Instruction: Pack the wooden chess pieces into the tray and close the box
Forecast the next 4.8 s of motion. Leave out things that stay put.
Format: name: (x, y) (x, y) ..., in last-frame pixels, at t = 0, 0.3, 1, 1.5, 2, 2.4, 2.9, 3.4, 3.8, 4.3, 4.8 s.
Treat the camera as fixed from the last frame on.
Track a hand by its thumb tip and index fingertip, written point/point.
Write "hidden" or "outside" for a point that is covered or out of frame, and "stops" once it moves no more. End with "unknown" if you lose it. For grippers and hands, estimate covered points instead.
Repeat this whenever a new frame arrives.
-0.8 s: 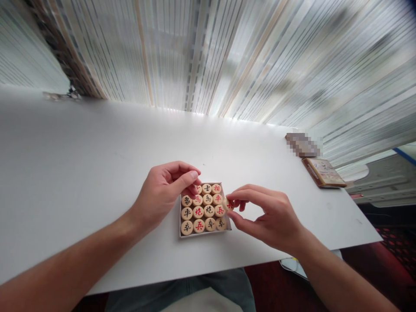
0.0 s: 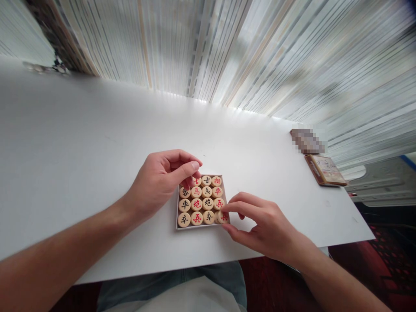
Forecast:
printed Chinese chess box lid: (307, 141) (307, 141) (307, 141) (292, 136) (260, 124) (232, 153) (218, 182) (208, 204) (207, 200) (205, 202) (204, 205)
left hand: (203, 165)/(202, 168) (204, 166)/(202, 169) (195, 155)/(191, 160) (191, 150)/(188, 154) (202, 157)/(197, 151) (208, 167)/(199, 144) (189, 192)/(182, 159) (187, 228)/(178, 188) (186, 220)/(180, 188) (185, 221)/(179, 191) (187, 224)/(180, 194)
right hand: (227, 221)/(222, 216) (228, 222)/(220, 218) (295, 161)/(300, 158) unknown

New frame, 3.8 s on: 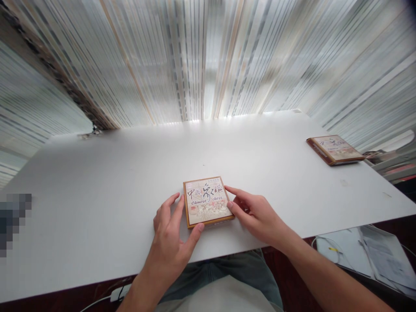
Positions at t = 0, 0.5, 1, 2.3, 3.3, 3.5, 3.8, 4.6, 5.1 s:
printed Chinese chess box lid: (207, 201) (206, 203) (206, 206) (218, 192) (215, 190) (216, 190) (218, 184) (215, 177) (213, 174)
left hand: (197, 221)/(187, 196) (197, 222)/(188, 199) (199, 225)/(189, 201) (206, 169)/(202, 166) (212, 168)/(208, 178) (208, 166)/(208, 177) (210, 168)/(207, 169) stops
right hand: (227, 201)/(221, 187) (226, 208)/(222, 183) (220, 228)/(193, 187) (214, 167)/(215, 175) (211, 170)/(216, 178) (213, 166)/(216, 173) (217, 162)/(220, 169) (216, 164)/(218, 160) (213, 171)/(219, 154)

